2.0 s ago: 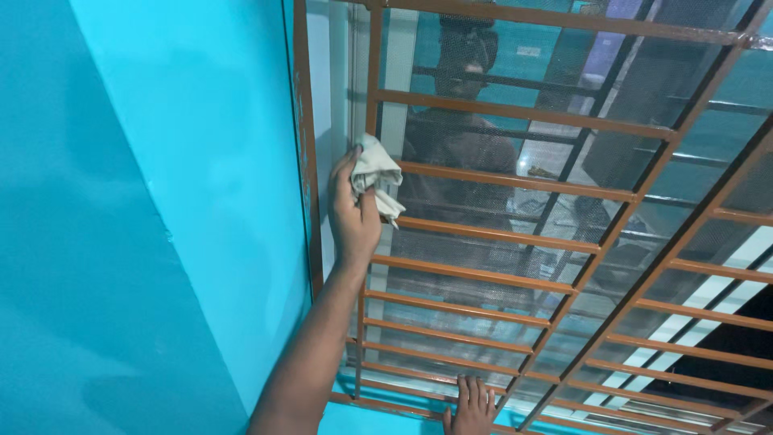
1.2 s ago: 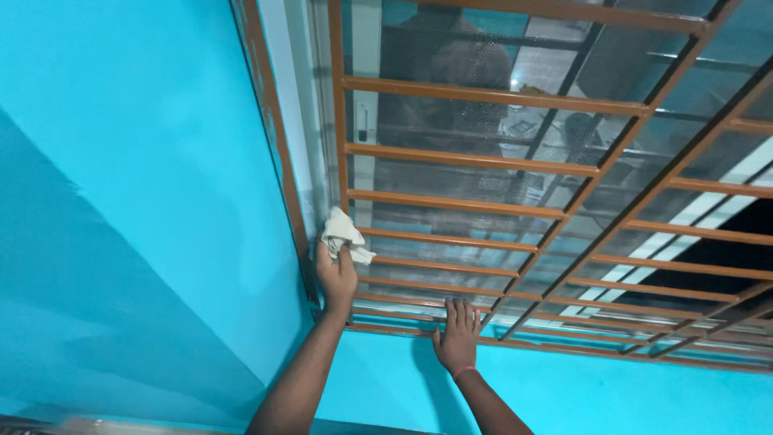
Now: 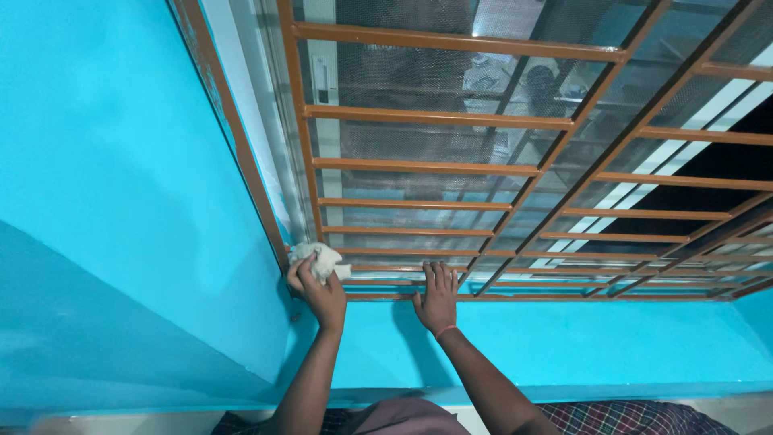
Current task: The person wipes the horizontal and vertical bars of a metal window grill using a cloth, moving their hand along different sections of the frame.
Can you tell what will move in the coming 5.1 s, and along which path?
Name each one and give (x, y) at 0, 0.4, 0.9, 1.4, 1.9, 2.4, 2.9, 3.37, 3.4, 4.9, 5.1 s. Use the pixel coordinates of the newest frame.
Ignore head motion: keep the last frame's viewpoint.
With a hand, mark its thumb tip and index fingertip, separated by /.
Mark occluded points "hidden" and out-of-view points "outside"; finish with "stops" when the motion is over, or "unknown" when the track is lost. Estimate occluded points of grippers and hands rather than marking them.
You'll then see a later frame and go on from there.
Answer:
off-white cloth: (319, 261) (335, 267) (330, 270) (332, 280) (328, 285) (315, 295) (364, 293) (382, 296) (385, 296) (376, 292) (401, 294)
left hand: (329, 266)/(315, 256) (343, 273)/(335, 264) (333, 276)/(323, 267) (338, 286)/(326, 275) (338, 288)/(323, 279) (327, 287)/(305, 288) (365, 289)/(340, 287) (386, 290)/(359, 288) (388, 289)/(361, 287) (397, 304)/(388, 283) (432, 304)/(429, 281)
right hand: (416, 292)/(427, 263) (418, 290)/(428, 260) (417, 290)/(427, 260) (418, 290)/(427, 260) (419, 294)/(427, 261) (430, 306)/(427, 270) stops

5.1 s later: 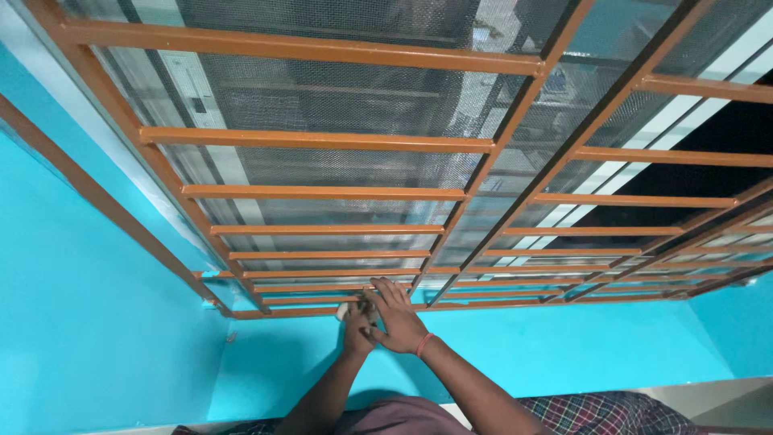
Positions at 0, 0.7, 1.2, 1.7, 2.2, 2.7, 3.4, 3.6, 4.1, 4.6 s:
off-white cloth: (349, 311) (397, 304) (379, 313) (369, 316) (372, 312) (329, 316) (328, 314) (323, 319) (297, 319) (296, 325)
left hand: (383, 320)/(380, 295) (396, 311)/(394, 292) (355, 319)/(351, 298) (320, 337)/(316, 304) (316, 340)/(313, 307) (308, 342)/(305, 308) (328, 326)/(334, 291) (321, 321)/(330, 294) (288, 325)/(289, 299) (289, 324)/(293, 307)
right hand: (368, 331)/(366, 288) (410, 330)/(406, 304) (389, 317)/(388, 299) (368, 317)/(371, 301) (374, 316)/(377, 296) (336, 319)/(333, 297) (323, 320)/(321, 303) (338, 327)/(340, 300) (347, 338)/(346, 318) (351, 343)/(351, 331)

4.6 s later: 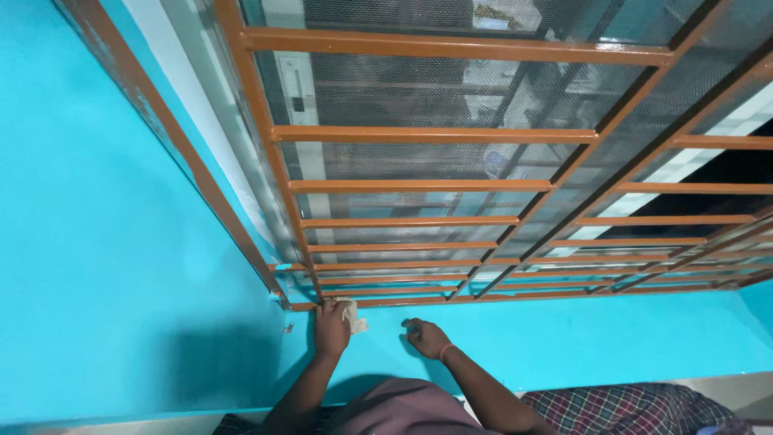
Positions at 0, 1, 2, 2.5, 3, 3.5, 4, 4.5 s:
off-white cloth: (351, 317) (296, 285) (251, 237) (225, 192) (206, 137) (302, 213) (323, 246) (365, 245)
left hand: (345, 316)/(348, 299) (272, 278)/(276, 270) (249, 233)/(230, 235) (259, 195)/(253, 172) (213, 157)/(191, 127) (311, 224)/(303, 209) (324, 258)/(316, 246) (382, 263)/(380, 249)
right hand: (403, 335)/(401, 324) (398, 341)/(391, 329) (399, 351)/(392, 342) (397, 352)/(393, 342) (406, 354)/(402, 344) (418, 353)/(413, 343) (422, 351)/(418, 341) (428, 315)/(427, 300)

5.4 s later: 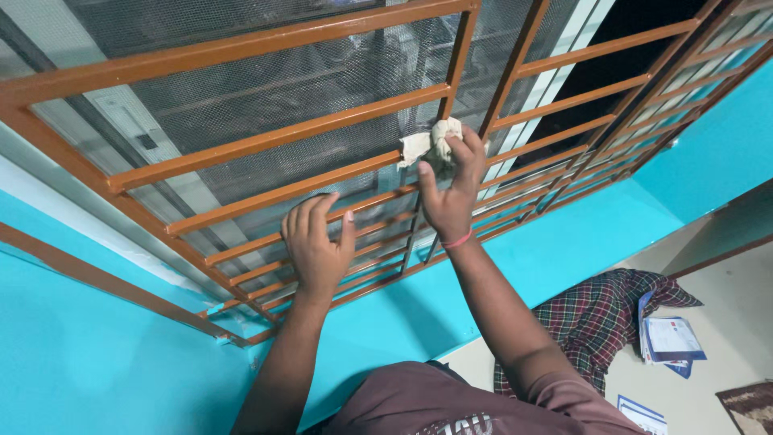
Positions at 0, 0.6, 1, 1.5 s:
off-white cloth: (435, 145) (431, 182) (426, 166) (489, 135)
right hand: (429, 165)/(446, 142) (425, 201)/(433, 185) (415, 195)/(421, 185) (480, 156)/(482, 144)

